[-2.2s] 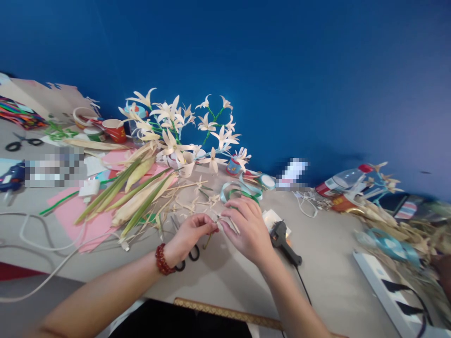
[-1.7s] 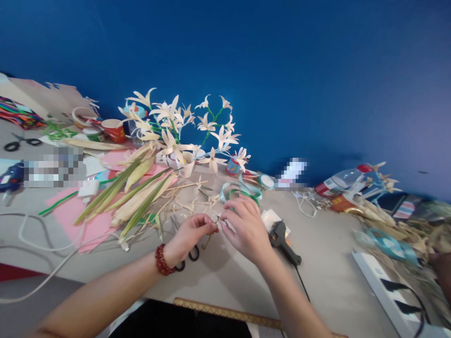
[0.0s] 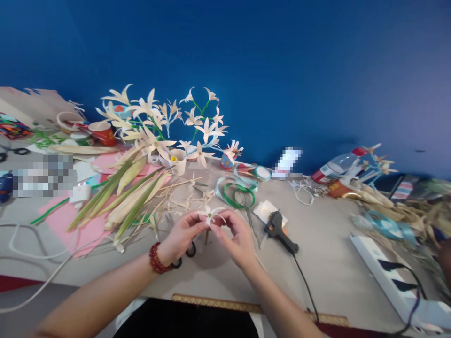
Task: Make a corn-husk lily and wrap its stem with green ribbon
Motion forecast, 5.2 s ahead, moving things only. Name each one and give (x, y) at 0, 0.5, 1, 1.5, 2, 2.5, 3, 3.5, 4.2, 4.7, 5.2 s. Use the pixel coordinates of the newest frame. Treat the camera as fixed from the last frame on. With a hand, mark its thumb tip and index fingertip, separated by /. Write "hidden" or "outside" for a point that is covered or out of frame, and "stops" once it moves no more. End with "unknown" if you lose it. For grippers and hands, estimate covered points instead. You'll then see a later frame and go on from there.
white corn-husk lily: (209, 218) (210, 217) (211, 217) (210, 217) (211, 218) (212, 223) (211, 225) (209, 217) (197, 204) (179, 205) (158, 207)
left hand: (209, 223)/(207, 223) (211, 223)/(208, 224) (210, 223)/(207, 224) (211, 221)/(208, 224) (210, 222)/(207, 224) (210, 228)/(206, 230) (207, 225)/(207, 227) (204, 219)/(203, 220) (195, 209)/(192, 209) unknown
right hand: (214, 225)/(215, 224) (213, 221)/(215, 224) (214, 223)/(215, 226) (213, 221)/(214, 225) (218, 222)/(217, 222) (242, 227)/(239, 230) (286, 229)/(283, 247) (429, 267)/(419, 285) (342, 252)/(336, 271) unknown

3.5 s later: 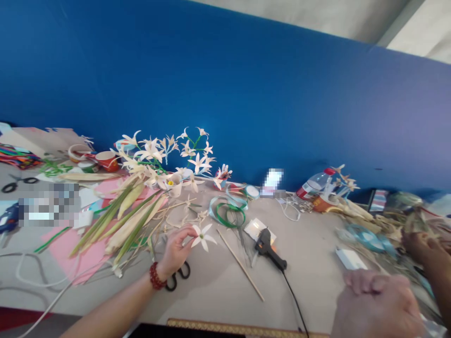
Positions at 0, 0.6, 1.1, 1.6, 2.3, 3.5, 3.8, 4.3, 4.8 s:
white corn-husk lily: (202, 237) (191, 225) (175, 227) (157, 229) (157, 214) (200, 218) (193, 214) (199, 216) (156, 207)
left hand: (198, 239)/(197, 240) (189, 229)/(187, 230) unknown
right hand: (371, 270)/(366, 286) (312, 263)/(312, 282) unknown

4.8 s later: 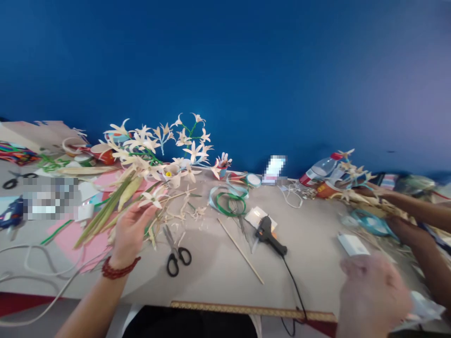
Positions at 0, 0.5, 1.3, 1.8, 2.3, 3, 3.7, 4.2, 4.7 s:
white corn-husk lily: (154, 199) (192, 233) (192, 226) (203, 221) (196, 218) (194, 216) (202, 227) (204, 228) (205, 229)
green satin ribbon: (230, 204) (230, 204) (230, 204) (230, 204) (230, 204) (230, 204) (230, 204) (230, 204) (244, 180)
left hand: (158, 207)/(156, 204) (193, 237)/(191, 235) (192, 229)/(190, 227) (204, 228)/(205, 227) (198, 223)/(199, 225) (195, 222)/(196, 223) (203, 231)/(203, 231) (205, 232)/(204, 234) (205, 233)/(204, 235)
right hand: (366, 246)/(359, 264) (251, 226)/(251, 240) (240, 234)/(237, 215) (233, 239)/(227, 220) (226, 232)/(218, 221) (253, 222)/(249, 223) (237, 197)/(234, 194) (236, 197)/(232, 193) (255, 167)/(251, 166)

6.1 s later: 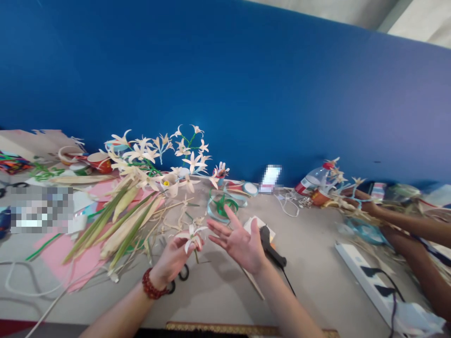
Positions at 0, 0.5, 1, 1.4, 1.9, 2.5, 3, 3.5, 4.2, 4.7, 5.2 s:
white corn-husk lily: (192, 237) (204, 245) (208, 243) (201, 241) (214, 241) (198, 229) (192, 225) (206, 227) stops
green satin ribbon: (225, 207) (225, 207) (225, 207) (225, 207) (225, 207) (224, 206) (231, 204) (227, 218) (221, 236) (214, 250) (213, 250)
left hand: (195, 243)/(196, 250) (208, 252)/(207, 257) (211, 249)/(209, 250) (204, 247)/(204, 248) (218, 249)/(217, 250) (199, 236)/(198, 237) (192, 233)/(192, 232) (207, 233)/(204, 235) stops
right hand: (256, 215)/(225, 206) (256, 231)/(218, 214) (250, 234)/(211, 220) (282, 228)/(265, 204) (270, 233)/(226, 213) (233, 208)/(226, 203) (249, 196)/(243, 189) (229, 232)/(229, 224) (221, 244)/(218, 240) (217, 245)/(217, 245) (213, 239)/(215, 239)

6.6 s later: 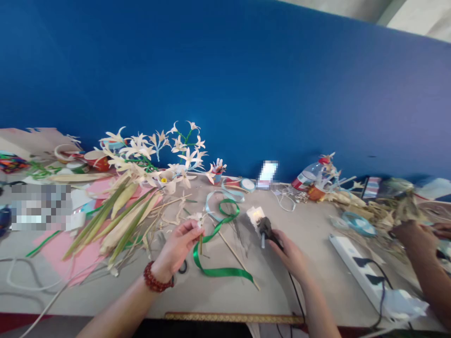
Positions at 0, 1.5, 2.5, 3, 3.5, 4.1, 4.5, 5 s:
green satin ribbon: (211, 239) (211, 239) (211, 239) (211, 239) (211, 239) (211, 239) (211, 239) (230, 232)
black hot glue gun: (268, 233) (238, 252) (231, 249) (230, 250) (230, 250) (266, 230) (265, 238) (264, 237)
left hand: (202, 228)/(199, 230) (207, 230)/(203, 235) (209, 234)/(205, 237) (208, 234)/(204, 237) (207, 235)/(204, 238) (194, 230)/(189, 234) stops
right hand: (269, 240)/(269, 233) (234, 264)/(231, 261) (228, 259)/(228, 261) (228, 261)/(228, 264) (228, 260)/(229, 264) (268, 238)/(269, 230) (271, 248)/(263, 233) (259, 248)/(256, 249)

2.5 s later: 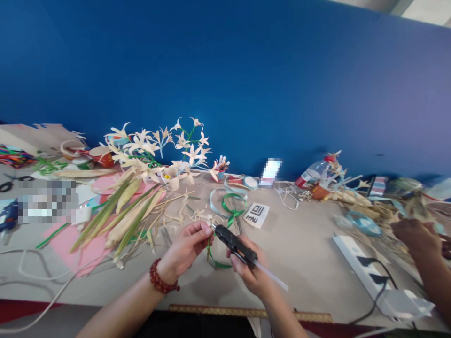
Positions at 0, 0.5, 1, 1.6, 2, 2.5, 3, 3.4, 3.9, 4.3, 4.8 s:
white corn-husk lily: (209, 225) (208, 225) (208, 225) (195, 218) (195, 218) (195, 219) (209, 226) (210, 226) (209, 224) (212, 225) (212, 226)
green satin ribbon: (225, 223) (225, 223) (225, 223) (225, 223) (225, 223) (235, 228) (221, 240) (217, 235) (217, 237) stops
black hot glue gun: (235, 245) (234, 246) (234, 246) (269, 227) (268, 235) stops
left hand: (212, 230)/(209, 233) (211, 230)/(208, 233) (210, 231)/(207, 234) (197, 226)/(193, 229) (196, 225)/(191, 230) (197, 227)/(192, 230) (212, 233)/(209, 235) stops
right hand: (231, 255)/(231, 257) (231, 257)/(231, 260) (231, 256)/(232, 259) (271, 236)/(272, 228) (273, 246)/(266, 230) (262, 245)/(259, 246) (229, 246)/(235, 245) (225, 235)/(230, 235) (223, 235)/(225, 238) (218, 233)/(221, 237) (218, 235)/(222, 239)

